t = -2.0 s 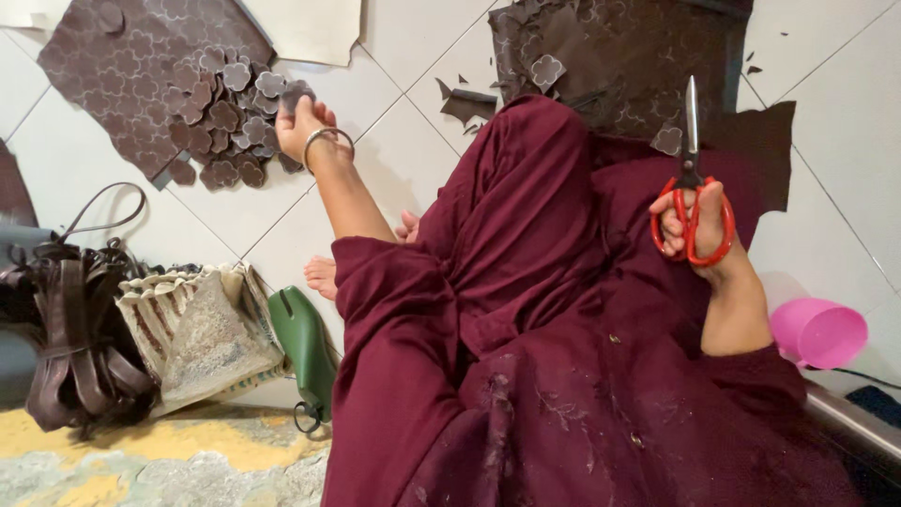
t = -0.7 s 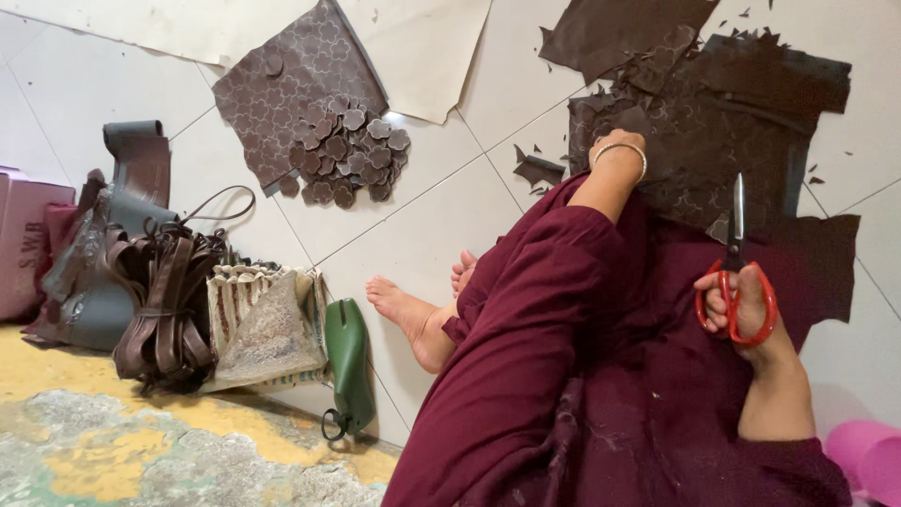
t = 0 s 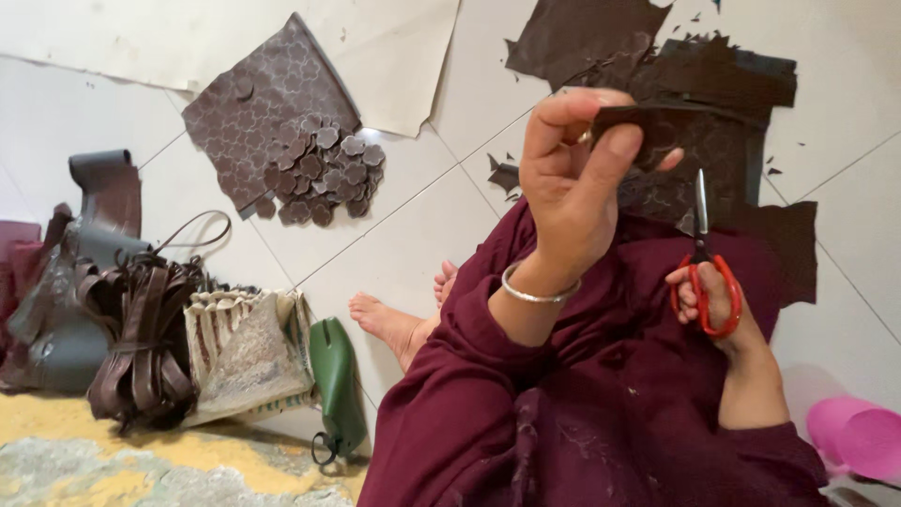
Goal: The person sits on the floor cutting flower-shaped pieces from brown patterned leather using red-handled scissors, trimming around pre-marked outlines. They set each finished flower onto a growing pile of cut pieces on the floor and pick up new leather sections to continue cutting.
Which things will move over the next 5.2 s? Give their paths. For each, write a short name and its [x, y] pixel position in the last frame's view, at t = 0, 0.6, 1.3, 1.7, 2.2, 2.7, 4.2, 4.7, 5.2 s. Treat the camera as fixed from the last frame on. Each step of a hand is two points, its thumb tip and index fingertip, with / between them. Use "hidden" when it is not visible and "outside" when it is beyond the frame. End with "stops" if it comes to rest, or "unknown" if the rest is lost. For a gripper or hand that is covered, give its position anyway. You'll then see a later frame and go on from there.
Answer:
red-handled scissors: [701, 251] [715, 269] [718, 295] [711, 305] [711, 313] [714, 311] [793, 265] [755, 231] [699, 245]
small brown leather piece with flower outline: [641, 130] [670, 202] [683, 241] [679, 245] [675, 245] [682, 252] [722, 251] [677, 202] [641, 187]
left hand: [618, 138]/[601, 127] [677, 208]/[658, 181] [692, 249]/[681, 215] [687, 255]/[682, 220] [684, 256]/[676, 208] [693, 261]/[684, 224] [715, 263]/[723, 245] [686, 193]/[690, 182] [661, 172]/[660, 163]
right hand: [706, 262]/[672, 280] [724, 342]/[670, 275] [755, 352]/[691, 293] [731, 360]/[664, 321] [740, 380]/[670, 333] [723, 355]/[664, 328] [734, 271]/[736, 273] [724, 250]/[715, 246] [686, 257]/[663, 256]

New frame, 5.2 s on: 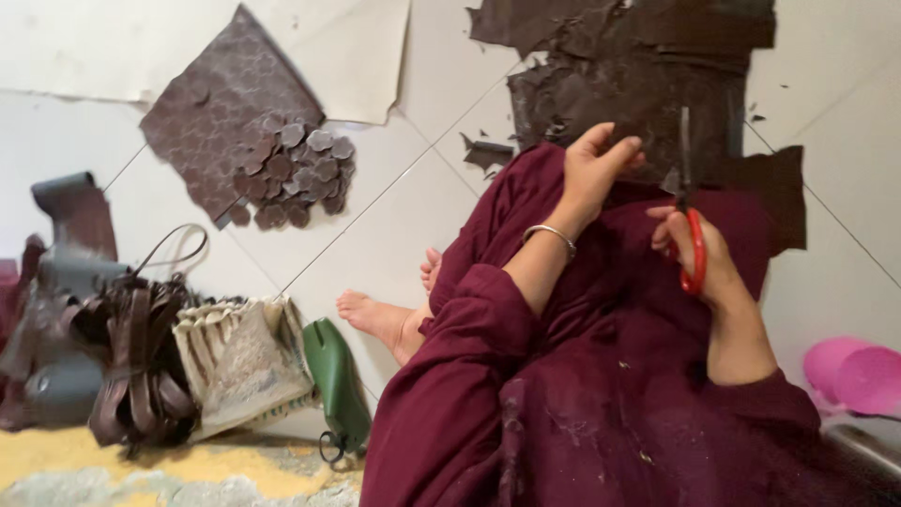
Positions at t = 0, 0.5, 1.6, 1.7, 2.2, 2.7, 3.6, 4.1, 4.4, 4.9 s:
red-handled scissors: [687, 201] [659, 203] [647, 202] [647, 201] [648, 199] [654, 203] [691, 166] [710, 148] [661, 202] [656, 201]
small brown leather piece with flower outline: [624, 148] [626, 150] [630, 149] [631, 149] [630, 152] [629, 156] [640, 160] [644, 164] [635, 146] [639, 147]
left hand: [641, 130]/[640, 121] [634, 152]/[632, 142] [636, 151]/[627, 147] [637, 154]/[629, 148] [635, 156]/[627, 149] [634, 158]/[628, 150] [643, 163]/[643, 156] [644, 160]/[639, 156] [635, 148]/[627, 139] [639, 150]/[632, 142]
right hand: [675, 215]/[652, 216] [655, 216]/[630, 221] [644, 214]/[617, 217] [646, 214]/[622, 221] [646, 216]/[624, 230] [650, 216]/[634, 241] [654, 188]/[657, 188] [680, 165]/[669, 164] [649, 218]/[637, 214] [651, 222]/[629, 217]

